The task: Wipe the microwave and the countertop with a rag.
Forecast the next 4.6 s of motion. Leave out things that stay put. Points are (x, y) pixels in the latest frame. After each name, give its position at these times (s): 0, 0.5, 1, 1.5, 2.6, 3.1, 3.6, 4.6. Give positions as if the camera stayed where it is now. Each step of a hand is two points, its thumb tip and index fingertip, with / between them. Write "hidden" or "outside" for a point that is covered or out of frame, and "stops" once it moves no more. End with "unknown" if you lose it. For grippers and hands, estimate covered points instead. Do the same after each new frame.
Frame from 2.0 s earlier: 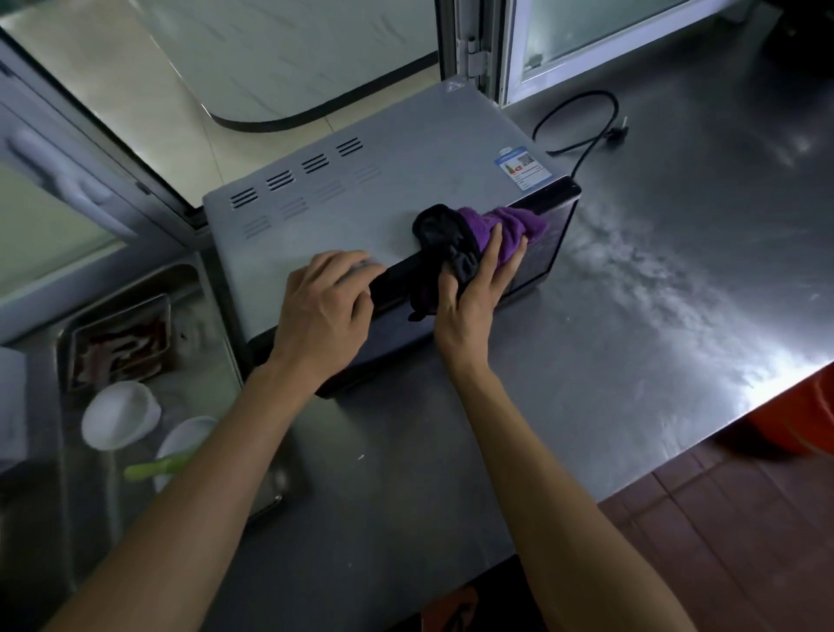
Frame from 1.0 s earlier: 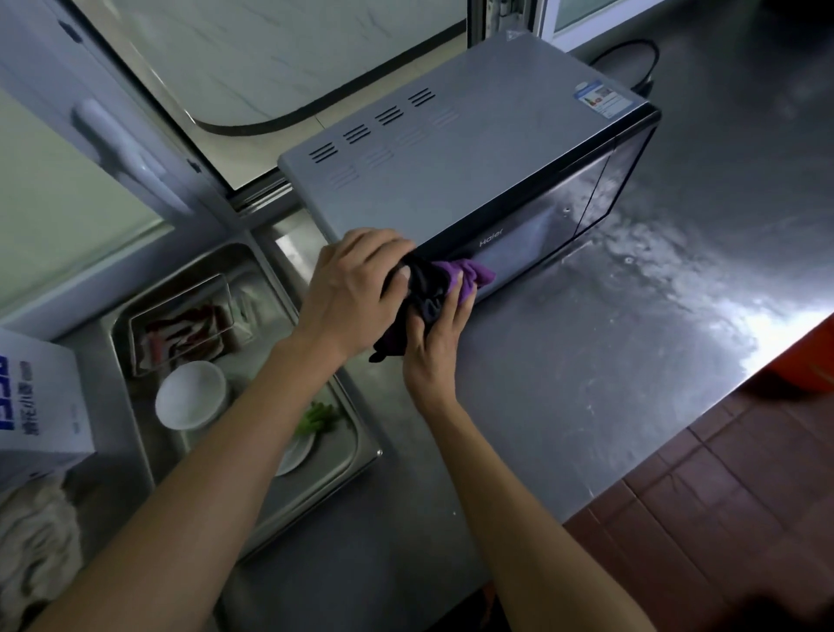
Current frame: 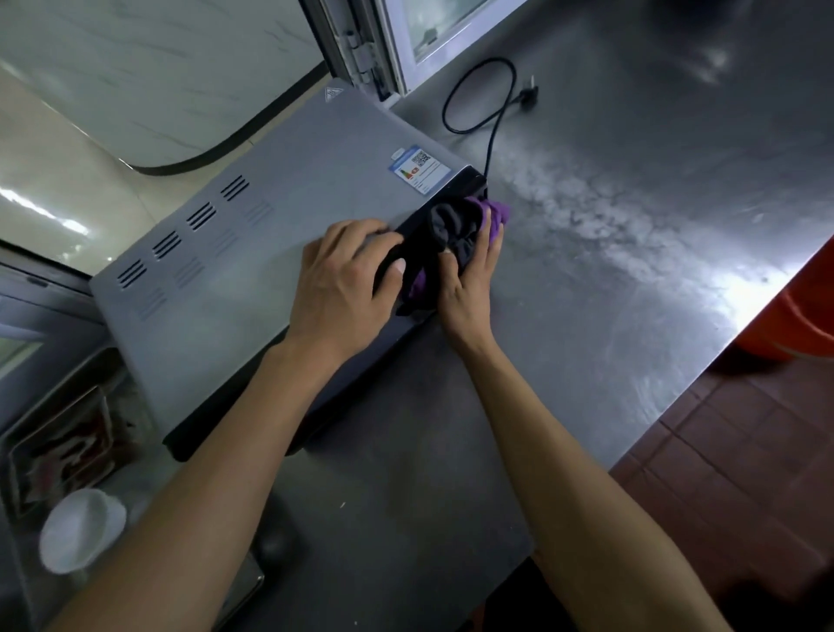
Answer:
purple and black rag: (456, 229) (400, 301) (297, 409) (330, 404) (458, 263) (409, 318) (364, 438) (358, 460)
left hand: (394, 259)/(391, 236) (310, 341)/(316, 300) (216, 452)/(225, 412) (274, 465)/(284, 425) (391, 361)/(393, 336) (362, 422)/(365, 392) (350, 505)/(337, 463) (364, 519)/(346, 475)
right hand: (446, 248)/(486, 214) (382, 325)/(424, 300) (270, 435)/(320, 400) (293, 425)/(336, 390) (451, 279)/(484, 254) (398, 332)/(424, 299) (364, 447)/(373, 417) (390, 498)/(374, 461)

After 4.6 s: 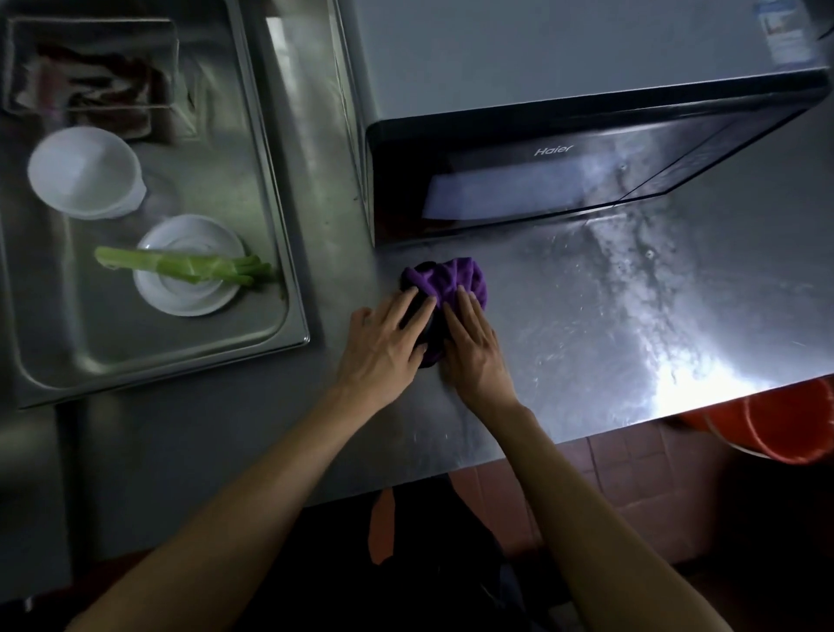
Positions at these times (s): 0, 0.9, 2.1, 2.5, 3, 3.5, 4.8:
purple and black rag: (440, 295) (408, 269) (546, 246) (603, 236) (629, 231) (615, 239) (410, 274)
left hand: (420, 347)/(424, 300) (384, 309)/(395, 278) (523, 282)/(528, 251) (584, 267)/(587, 238) (605, 272)/(617, 237) (587, 280)/(607, 238) (383, 330)/(390, 278)
right hand: (448, 344)/(450, 304) (419, 299)/(421, 257) (559, 269)/(556, 230) (616, 256)/(612, 222) (649, 256)/(642, 219) (634, 266)/(624, 223) (434, 295)/(417, 252)

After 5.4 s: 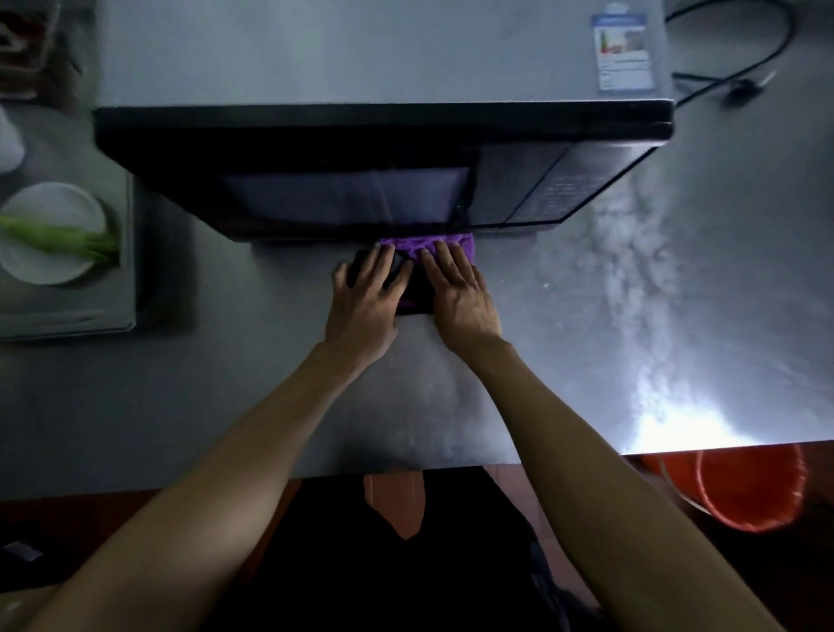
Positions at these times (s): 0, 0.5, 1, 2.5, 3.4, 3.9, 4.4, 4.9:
purple and black rag: (418, 265) (526, 258) (516, 310) (414, 266) (329, 360) (322, 436) (287, 378) (240, 293)
left hand: (380, 313)/(401, 266) (485, 310)/(510, 263) (484, 357)/(500, 319) (390, 312)/(399, 270) (300, 416)/(315, 376) (295, 498)/(309, 455) (265, 428)/(275, 389) (212, 339)/(227, 297)
right hand: (441, 290)/(431, 246) (552, 283)/(542, 243) (532, 344)/(527, 307) (416, 291)/(421, 250) (336, 392)/(341, 352) (343, 478)/(329, 434) (297, 413)/(292, 369) (256, 320)/(246, 280)

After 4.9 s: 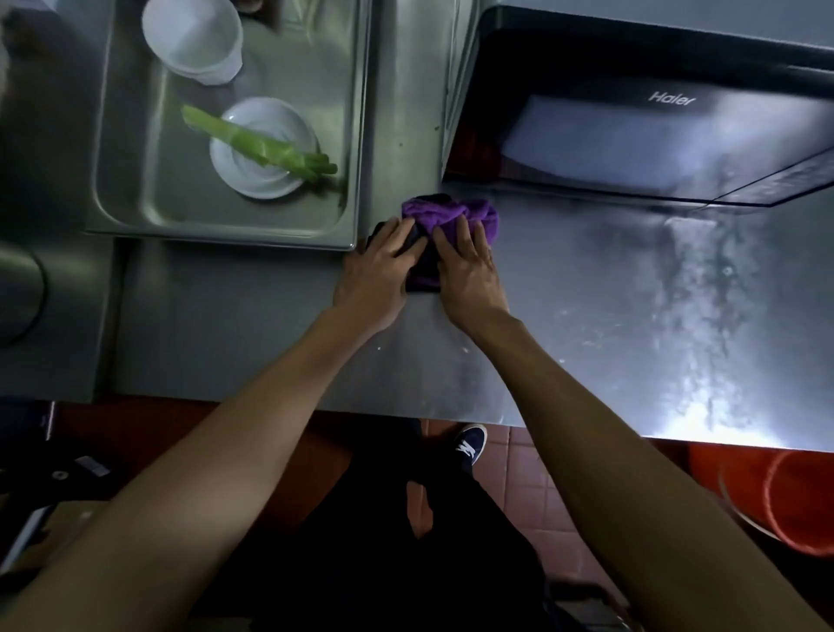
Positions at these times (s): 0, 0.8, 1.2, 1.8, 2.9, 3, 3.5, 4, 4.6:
purple and black rag: (434, 235) (439, 317) (545, 360) (648, 389) outside outside outside outside outside
left hand: (398, 276)/(419, 237) (410, 371)/(424, 338) (530, 417)/(543, 393) (640, 438)/(669, 420) outside outside outside outside outside
right hand: (445, 264)/(440, 223) (448, 362)/(445, 322) (564, 418)/(567, 382) (666, 445)/(686, 416) outside outside outside outside outside

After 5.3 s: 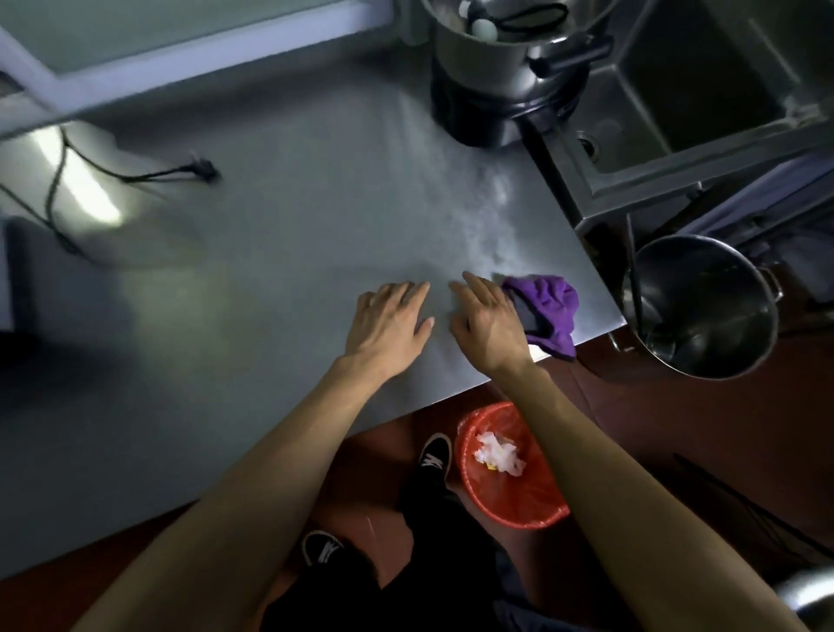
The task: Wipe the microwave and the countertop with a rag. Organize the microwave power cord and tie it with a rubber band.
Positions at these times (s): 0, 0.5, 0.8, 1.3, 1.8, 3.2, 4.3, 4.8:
black power cord with plug: (68, 154) (68, 154) (68, 154) (68, 154) (68, 154) (94, 173) outside outside
left hand: (428, 316)/(419, 282) (146, 417)/(126, 376) outside outside (4, 320)/outside (48, 211)/(64, 210) outside outside
right hand: (454, 316)/(457, 285) (206, 391)/(201, 351) (39, 475)/(42, 427) (28, 425)/(29, 383) (86, 292)/(90, 264) (60, 178)/(57, 150) outside outside

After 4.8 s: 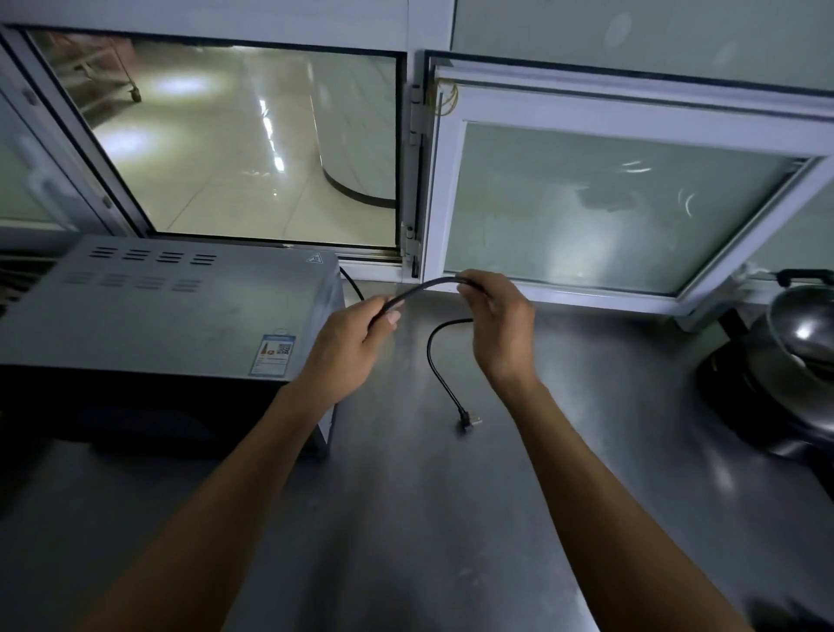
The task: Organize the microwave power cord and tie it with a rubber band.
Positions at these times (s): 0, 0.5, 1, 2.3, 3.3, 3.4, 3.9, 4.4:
black power cord with plug: (450, 280) (454, 245) (457, 225) (454, 325) (449, 322) (448, 314) (445, 286) (413, 284)
left hand: (395, 311)/(395, 318) (402, 312)/(408, 293) (410, 282)/(417, 254) (402, 327)/(415, 323) (419, 326)/(413, 327) (416, 321)/(409, 322) (405, 279)/(407, 284) (392, 276)/(400, 277)
right hand: (468, 286)/(459, 281) (461, 249)/(455, 238) (471, 220)/(466, 209) (475, 333)/(472, 312) (455, 322)/(462, 317) (457, 311)/(465, 309) (457, 299)/(467, 283) (408, 313)/(424, 298)

